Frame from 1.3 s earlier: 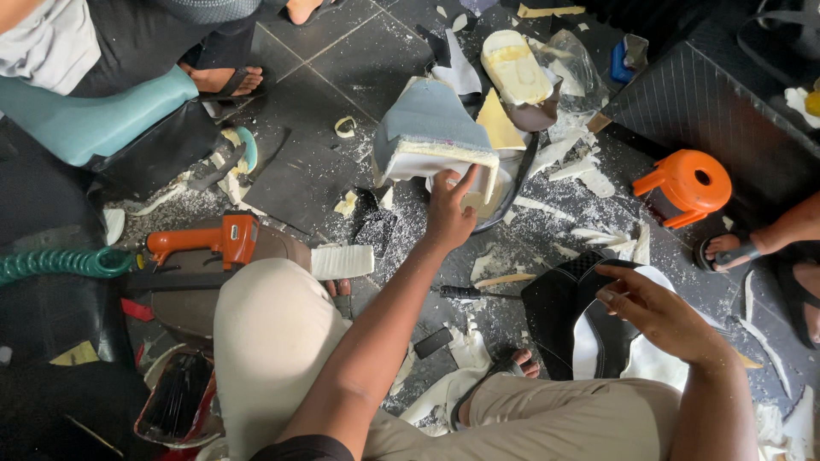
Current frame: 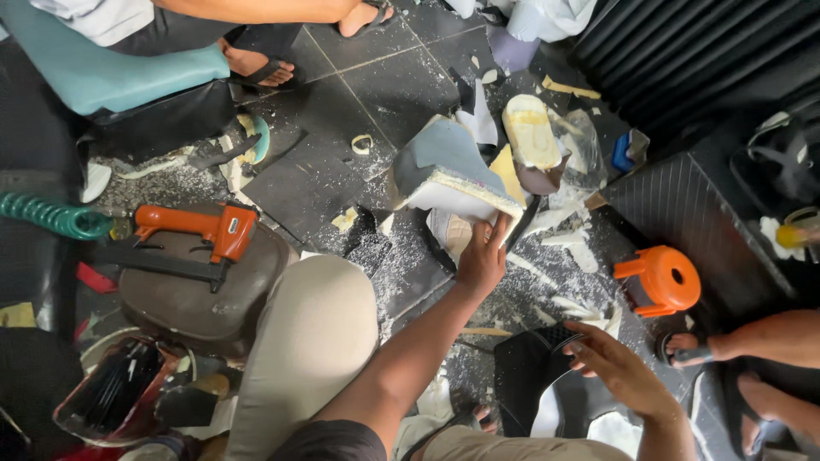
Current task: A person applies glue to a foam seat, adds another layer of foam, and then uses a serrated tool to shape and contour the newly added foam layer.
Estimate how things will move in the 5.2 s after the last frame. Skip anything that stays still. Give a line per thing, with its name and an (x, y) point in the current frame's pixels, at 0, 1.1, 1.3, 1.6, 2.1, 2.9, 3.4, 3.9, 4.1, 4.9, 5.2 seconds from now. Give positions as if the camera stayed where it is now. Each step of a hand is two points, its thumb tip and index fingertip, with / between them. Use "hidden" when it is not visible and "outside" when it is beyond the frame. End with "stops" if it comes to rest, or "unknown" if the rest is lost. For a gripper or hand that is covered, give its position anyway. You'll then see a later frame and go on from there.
blue foam motorcycle seat: (448, 169) (470, 166) (460, 163) (460, 168) (451, 166) (458, 188) (450, 192) (448, 198) (444, 201) (437, 240) (437, 240)
left hand: (501, 253)/(505, 220) (503, 253)/(519, 206) (504, 251)/(512, 203) (508, 247)/(519, 201) (500, 243)/(507, 211) (393, 217)/(392, 203) (389, 204)/(398, 217) (384, 200)/(379, 202) (394, 202)/(389, 208) (359, 272)/(366, 275) (375, 243)/(364, 251)
right hand: (578, 356)/(567, 332) (588, 346)/(578, 323) (594, 341)/(582, 319) (584, 351)/(571, 328) (501, 296)/(531, 261) (504, 247)/(515, 255) (497, 256)/(505, 264) (492, 267)/(495, 281) (487, 279)/(490, 284) (452, 371)/(456, 343) (477, 332)/(474, 330)

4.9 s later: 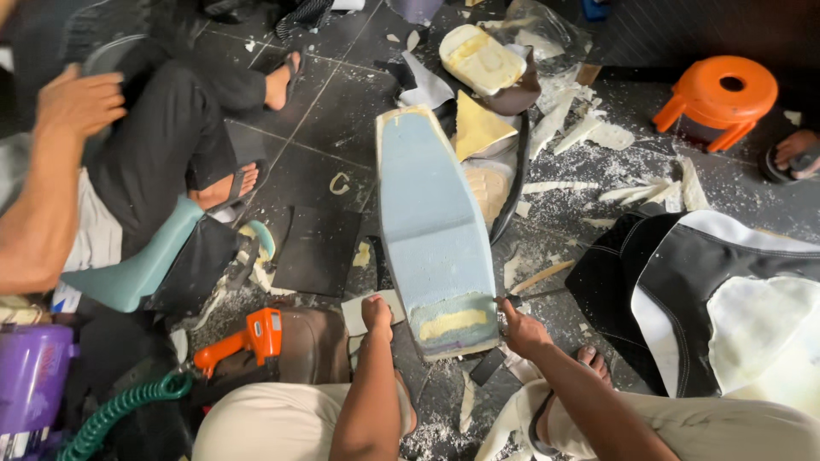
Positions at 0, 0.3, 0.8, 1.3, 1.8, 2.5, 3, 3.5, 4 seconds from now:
left hand: (375, 303)/(384, 301) (375, 270)/(375, 281) (368, 149)/(368, 160) (380, 123)/(384, 126) (380, 116)/(391, 126) (394, 113)/(395, 124) (368, 114)/(378, 118) (397, 143)/(383, 126) (431, 153)/(415, 127)
right hand: (511, 339)/(500, 312) (512, 291)/(511, 289) (462, 163)/(461, 160) (413, 114)/(432, 116) (419, 103)/(422, 120) (421, 108)/(428, 121) (431, 112)/(434, 114) (428, 131)/(439, 122) (446, 176)/(450, 159)

